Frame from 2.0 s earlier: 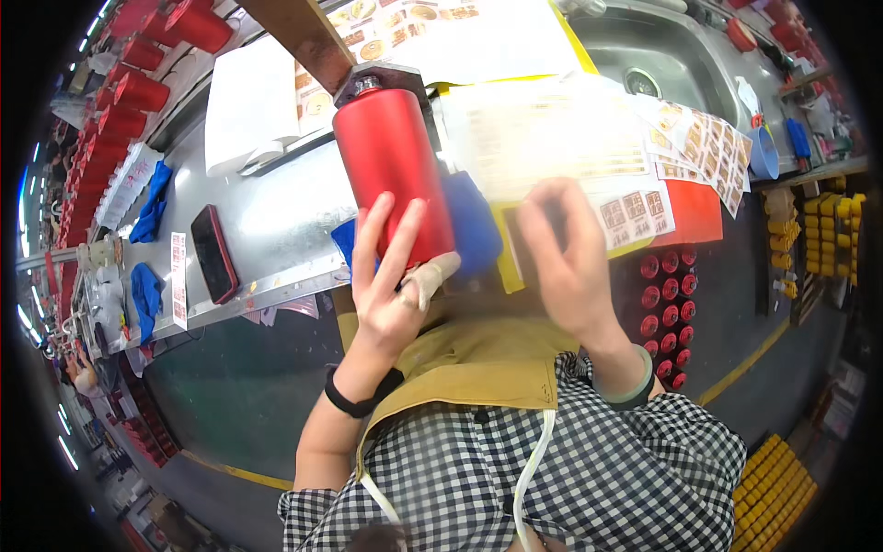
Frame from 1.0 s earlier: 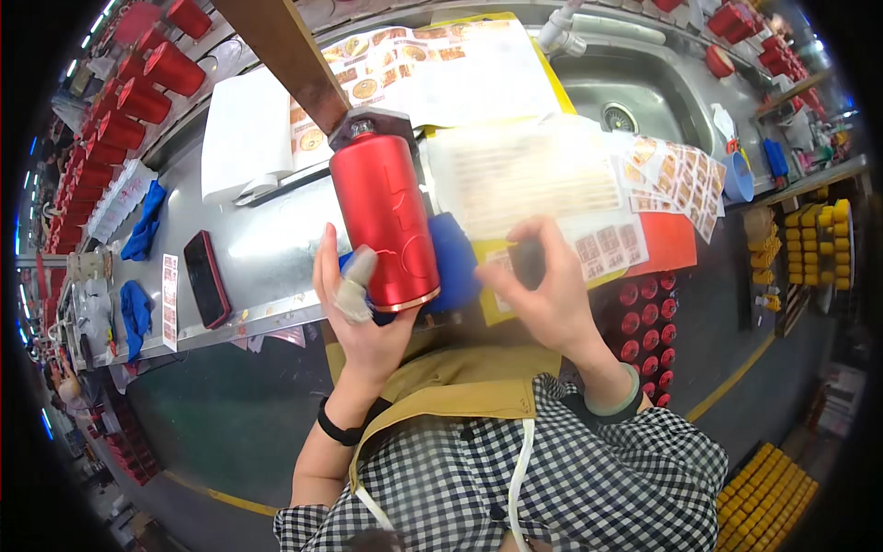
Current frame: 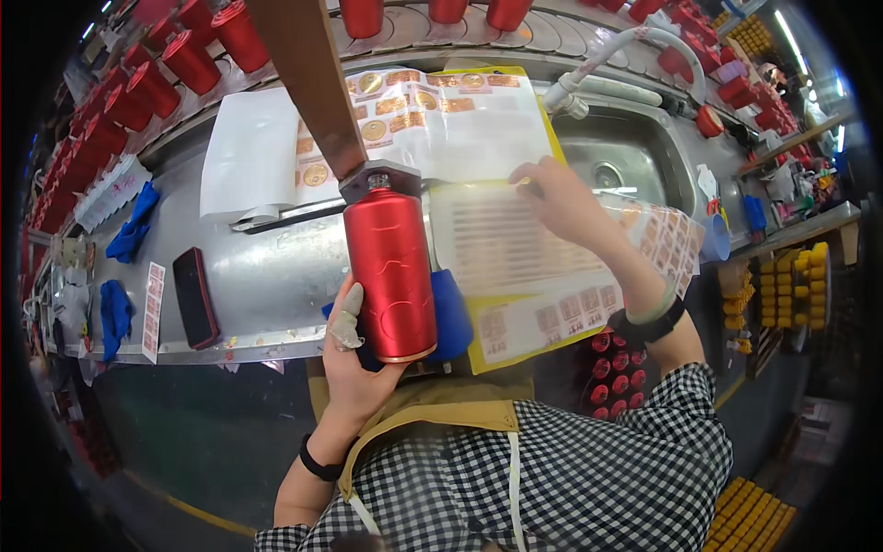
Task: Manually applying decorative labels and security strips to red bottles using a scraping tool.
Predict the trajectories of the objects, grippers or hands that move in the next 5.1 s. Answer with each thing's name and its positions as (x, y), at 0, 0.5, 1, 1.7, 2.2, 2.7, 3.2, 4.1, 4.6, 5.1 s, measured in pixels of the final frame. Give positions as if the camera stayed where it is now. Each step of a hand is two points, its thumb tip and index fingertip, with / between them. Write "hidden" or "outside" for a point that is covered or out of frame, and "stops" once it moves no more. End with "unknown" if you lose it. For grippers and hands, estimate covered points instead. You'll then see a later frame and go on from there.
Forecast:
red bottle: (390, 272) (382, 277) (367, 275) (356, 265) (389, 273) (381, 266) (354, 262) (392, 274) stops
black scraper: (533, 188) hidden hidden hidden (580, 189) (461, 190) (406, 208) (509, 258) (439, 230) (438, 224)
gold character decal: hidden hidden hidden (559, 145) (521, 190) hidden hidden (429, 265) (392, 256) (393, 257)
left hand: (418, 348)/(361, 284) (411, 352)/(352, 286) (395, 343)/(331, 282) (374, 323)/(335, 263) (424, 351)/(349, 270) (387, 317)/(357, 248) (347, 245)/(331, 224) (368, 259)/(350, 212) (408, 279)/(358, 218) (404, 283)/(356, 229)
right hand: (524, 193)/(519, 184) (613, 189)/(614, 182) (587, 205)/(579, 198) (576, 135)/(581, 131) (538, 183)/(546, 180) (439, 207)/(447, 196) (400, 232)/(403, 217) (454, 258)/(455, 237) (400, 235)/(401, 214) (393, 236)/(393, 213)

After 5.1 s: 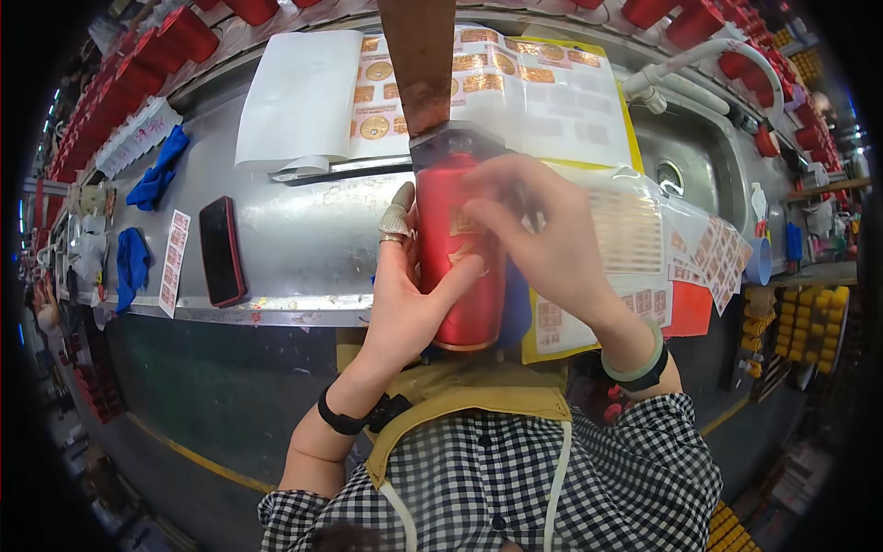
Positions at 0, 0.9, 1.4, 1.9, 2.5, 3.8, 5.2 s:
black scraper: (526, 204) (528, 206) (551, 187) (544, 212) (538, 213) (533, 205) (535, 202)
left hand: (475, 261)/(422, 193) (473, 255)/(432, 191) (466, 238)/(417, 176) (448, 203)/(431, 157) (450, 211)/(427, 158) (464, 225)/(422, 164) (446, 207)/(423, 161)
right hand: (473, 209)/(477, 184) (474, 209)/(478, 183) (498, 181)/(505, 155) (488, 203)/(500, 169) (472, 218)/(494, 169) (468, 210)/(490, 170) (469, 212)/(487, 168)

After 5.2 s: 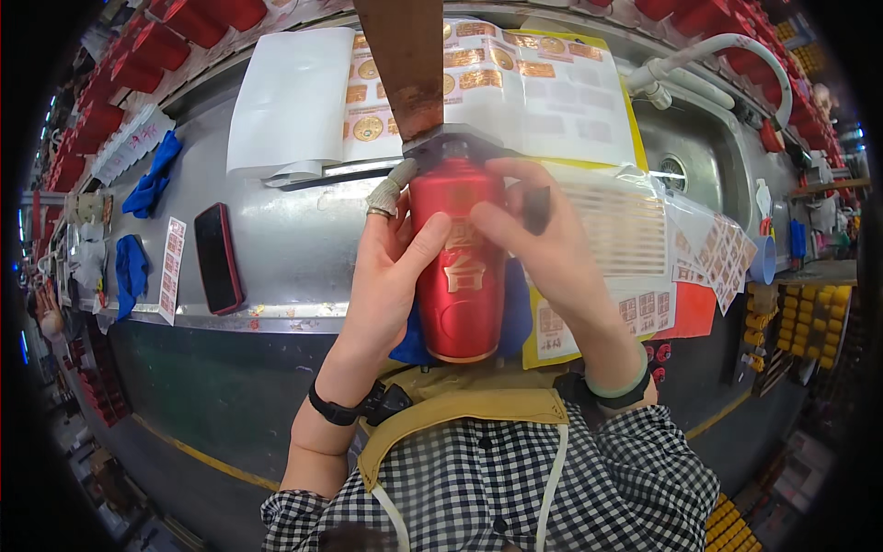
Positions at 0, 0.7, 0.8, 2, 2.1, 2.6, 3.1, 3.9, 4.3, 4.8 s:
black scraper: (535, 208) (537, 148) (494, 162) (525, 258) (529, 255) (533, 246) (538, 237) (533, 244) (528, 245) (526, 244)
gold character decal: (462, 246) (465, 243) (463, 243) (444, 237) (444, 237) (458, 240) stops
left hand: (442, 216)/(419, 165) (461, 225)/(417, 164) (469, 229)/(421, 165) (474, 236)/(426, 169) (480, 248)/(419, 168) (482, 298)/(414, 192) (452, 239)/(414, 174) (460, 259)/(414, 179) (449, 252)/(426, 187) (446, 262)/(437, 222)
right hand: (467, 221)/(485, 172) (525, 159)/(520, 124) (511, 172)/(495, 137) (470, 274)/(492, 205) (482, 271)/(505, 205) (539, 258)/(519, 244) (473, 245)/(504, 186) (481, 251)/(498, 191) (467, 267)/(501, 186) (469, 267)/(501, 188)

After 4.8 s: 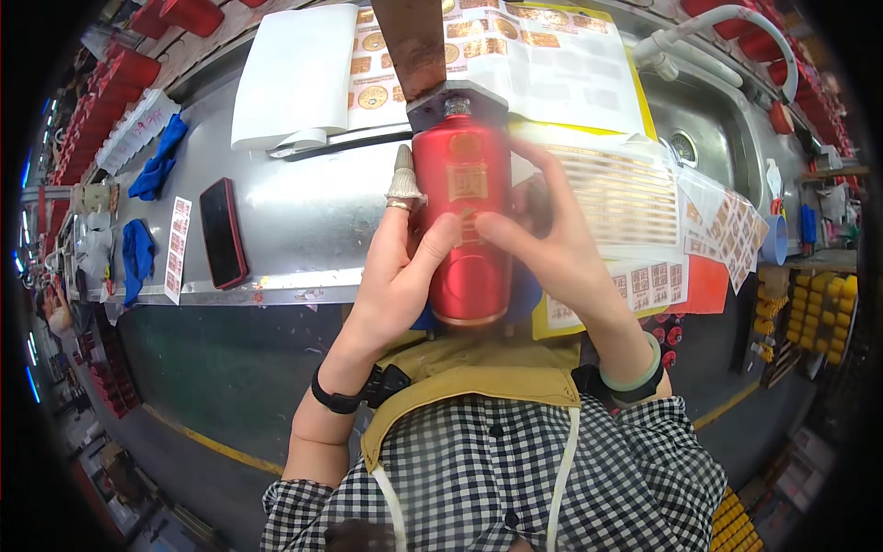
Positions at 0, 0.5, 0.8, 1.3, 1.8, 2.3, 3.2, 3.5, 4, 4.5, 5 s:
black scraper: (534, 204) (544, 171) (493, 242) (540, 162) (559, 128) (574, 145) (429, 142) (460, 135) (508, 126) (475, 207) (441, 291)
left hand: (451, 221)/(442, 183) (394, 197)/(439, 164) (402, 268)/(399, 167) (497, 327)/(417, 203) (500, 344)/(419, 199) (509, 324)/(460, 226) (318, 286)/(373, 170) (451, 375)/(390, 200) (470, 296)/(408, 210) (480, 298)/(419, 213) (482, 304)/(423, 216)
right hand: (474, 226)/(507, 149) (510, 191)/(535, 120) (502, 295)/(480, 285) (542, 196)/(535, 186) (567, 136)/(567, 114) (582, 151)/(587, 123) (455, 157)/(438, 124) (465, 285)/(449, 275) (522, 146)/(513, 138) (485, 260)/(474, 252) (477, 275)/(459, 273)

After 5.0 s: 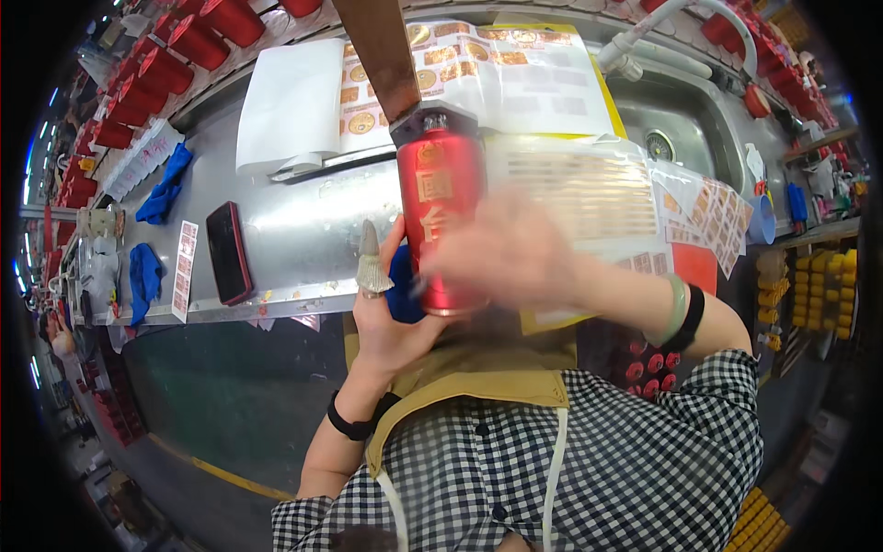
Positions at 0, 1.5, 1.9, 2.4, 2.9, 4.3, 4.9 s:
black scraper: (425, 283) (521, 109) (497, 188) (470, 270) hidden (664, 349) (710, 365)
left hand: (469, 301)/(407, 221) (475, 262)/(452, 181) (378, 260)/(399, 195) (479, 299)/(410, 205) (480, 290)/(422, 201) (519, 324)/(580, 264) outside
right hand: (457, 268)/(439, 265) (523, 109)/(522, 80) (446, 173)/(434, 162) (488, 285)/(472, 298) (498, 313)/(476, 307) (655, 342)/(682, 339) (696, 361)/(724, 361)

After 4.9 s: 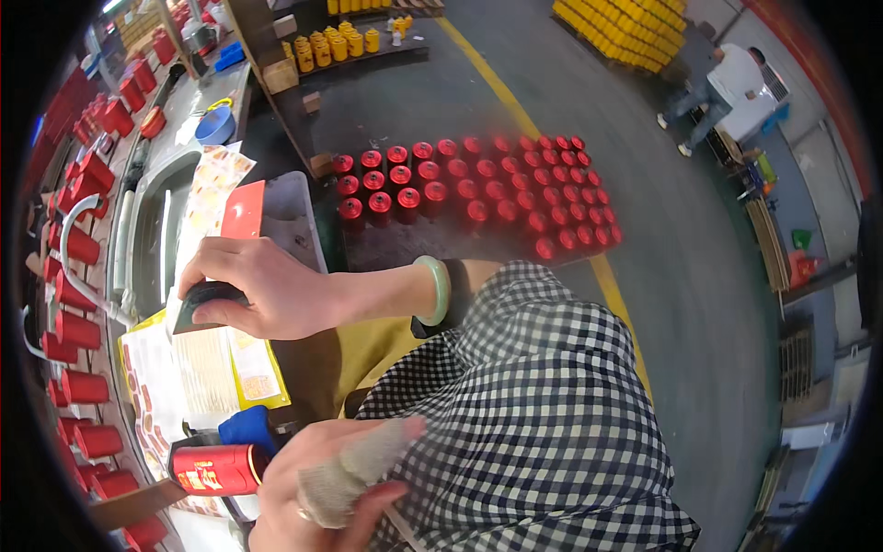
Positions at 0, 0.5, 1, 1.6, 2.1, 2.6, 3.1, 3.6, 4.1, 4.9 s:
red bottle: (217, 469) (217, 469) (217, 469) (217, 469) (217, 469) (217, 469) (217, 469) (242, 458) (248, 465) (256, 465)
black scraper: (204, 304) (231, 333) (240, 332) (227, 352) (210, 379) (215, 361) (181, 435) (186, 402) (192, 371) hidden
left hand: (391, 480)/(397, 420) (550, 517)/(595, 476) (595, 541)/(598, 491) outside/(674, 477) outside/(618, 509) outside/(651, 501) (241, 529)/(213, 523) (286, 448)/(251, 484) (295, 457)/(262, 492) (302, 453)/(264, 491)
right hand: (204, 323)/(195, 294) (237, 344)/(215, 328) (241, 338)/(222, 325) (228, 354)/(211, 346) (218, 391)/(196, 381) (223, 370)/(199, 358) (186, 429)/(173, 437) (190, 470)/(179, 475) (195, 393)/(179, 379) (154, 330)/(150, 341)

